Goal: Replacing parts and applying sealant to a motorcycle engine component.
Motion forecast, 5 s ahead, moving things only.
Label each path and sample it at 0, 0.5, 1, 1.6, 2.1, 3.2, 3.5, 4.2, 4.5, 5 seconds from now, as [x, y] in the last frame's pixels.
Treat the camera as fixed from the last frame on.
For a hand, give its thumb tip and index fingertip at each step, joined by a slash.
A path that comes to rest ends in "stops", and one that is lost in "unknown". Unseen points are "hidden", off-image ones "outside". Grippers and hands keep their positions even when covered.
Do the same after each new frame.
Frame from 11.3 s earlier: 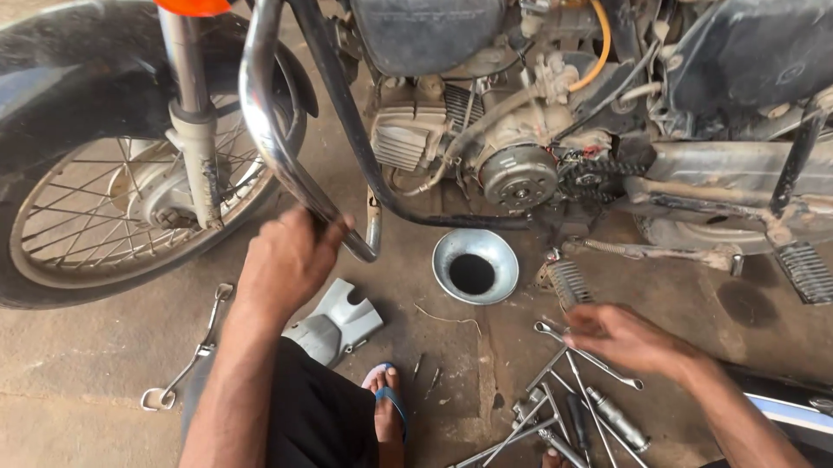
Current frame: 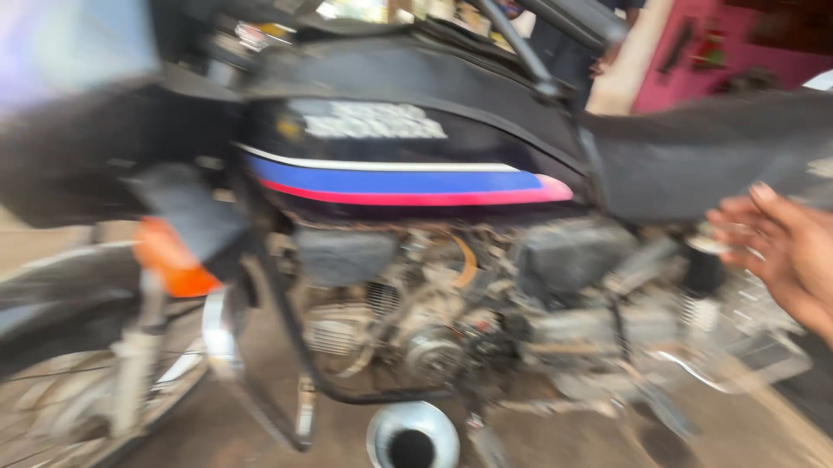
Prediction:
orange cloth rag: hidden hidden [455, 430] [393, 368] hidden hidden hidden hidden hidden hidden
round metal flywheel rotor: [436, 355] [436, 355] [436, 355] [436, 355] [412, 348] [424, 348] stops

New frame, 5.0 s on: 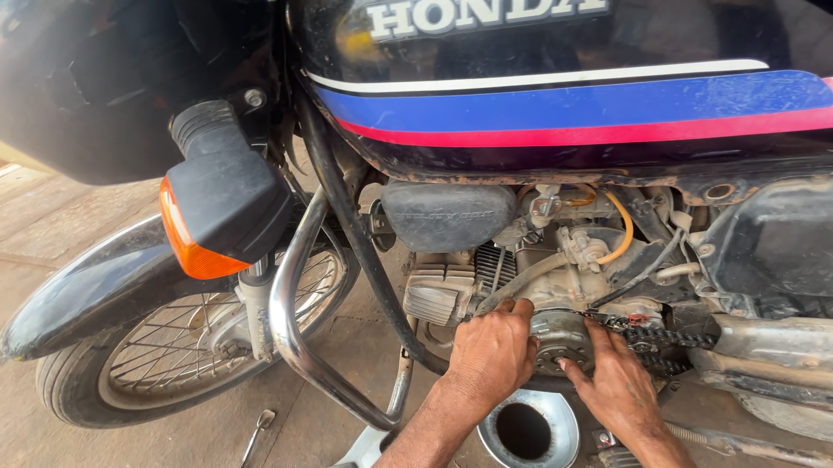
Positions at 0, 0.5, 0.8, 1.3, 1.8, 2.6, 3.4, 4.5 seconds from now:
left hand: [530, 344]/[521, 319] [524, 353]/[518, 330] [518, 360]/[508, 337] [530, 370]/[515, 352] [538, 345]/[515, 347] [543, 322]/[523, 350] [547, 324]/[524, 358] [551, 336]/[516, 349]
right hand: [563, 363]/[593, 321] [565, 357]/[597, 323] [568, 356]/[598, 326] [579, 366]/[607, 343] [587, 367]/[609, 352] [601, 365]/[613, 352] [594, 427]/[607, 397] [605, 451]/[617, 426]

